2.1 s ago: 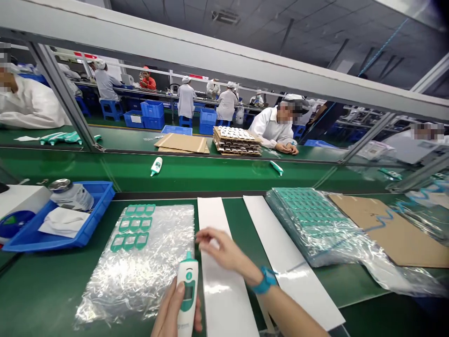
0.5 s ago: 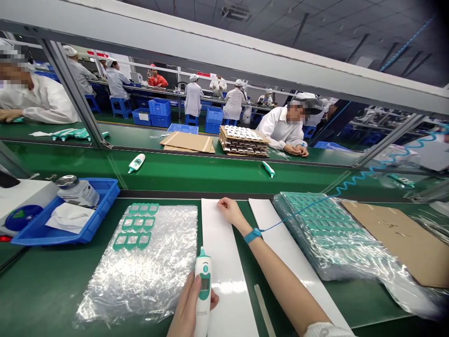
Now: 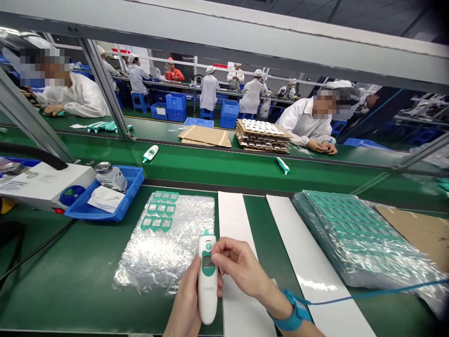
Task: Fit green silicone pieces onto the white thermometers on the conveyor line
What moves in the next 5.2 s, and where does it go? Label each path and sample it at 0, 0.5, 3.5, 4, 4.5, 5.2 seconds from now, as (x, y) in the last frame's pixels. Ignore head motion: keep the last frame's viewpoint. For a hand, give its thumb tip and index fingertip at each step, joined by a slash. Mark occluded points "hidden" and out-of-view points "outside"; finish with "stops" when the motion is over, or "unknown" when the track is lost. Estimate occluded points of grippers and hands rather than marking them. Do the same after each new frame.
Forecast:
white and green thermometer: (208, 276) (205, 279) (193, 157) stops
white and green thermometer: (283, 166) (283, 166) hidden hidden (135, 296) (182, 287)
green silicone frame piece: (173, 197) (173, 197) (173, 197) (173, 197) (150, 271) (181, 288)
right hand: (210, 256)/(215, 261) (206, 256)/(211, 261) (177, 211)/(171, 206) (179, 191)/(178, 195) (158, 250)/(163, 256) (189, 275)/(194, 259)

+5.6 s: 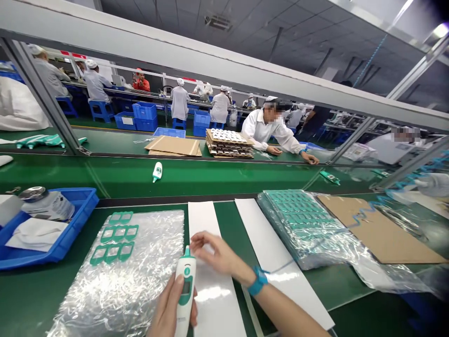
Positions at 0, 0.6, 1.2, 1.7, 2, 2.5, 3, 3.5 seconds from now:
white and green thermometer: (185, 290) (194, 276) (196, 272) (197, 270) (193, 286) (188, 292) stops
green silicone frame piece: (185, 291) (198, 272) (198, 271) (196, 273) (187, 275) (180, 281) (180, 284) (184, 285)
left hand: (191, 280)/(192, 279) (194, 259)/(198, 264) (194, 258)/(203, 271) (193, 260)/(203, 272) (178, 264)/(198, 279) (175, 270)/(191, 279) (177, 271)/(192, 281) (183, 275)/(184, 271)
right hand: (196, 250)/(193, 239) (214, 210)/(212, 210) (214, 210)/(212, 212) (215, 209)/(216, 213) (195, 257)/(199, 262) (184, 270)/(190, 277) (185, 270)/(189, 279) (187, 273)/(189, 276)

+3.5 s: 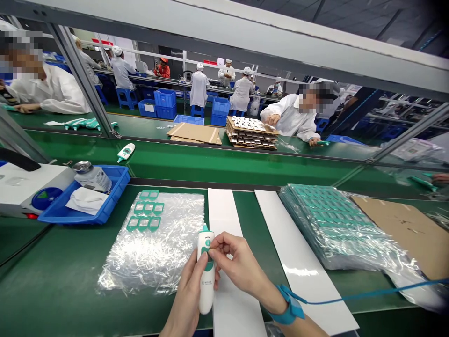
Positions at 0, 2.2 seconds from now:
white and green thermometer: (206, 270) (224, 160)
right hand: (210, 251)/(212, 253) (236, 187)/(232, 186)

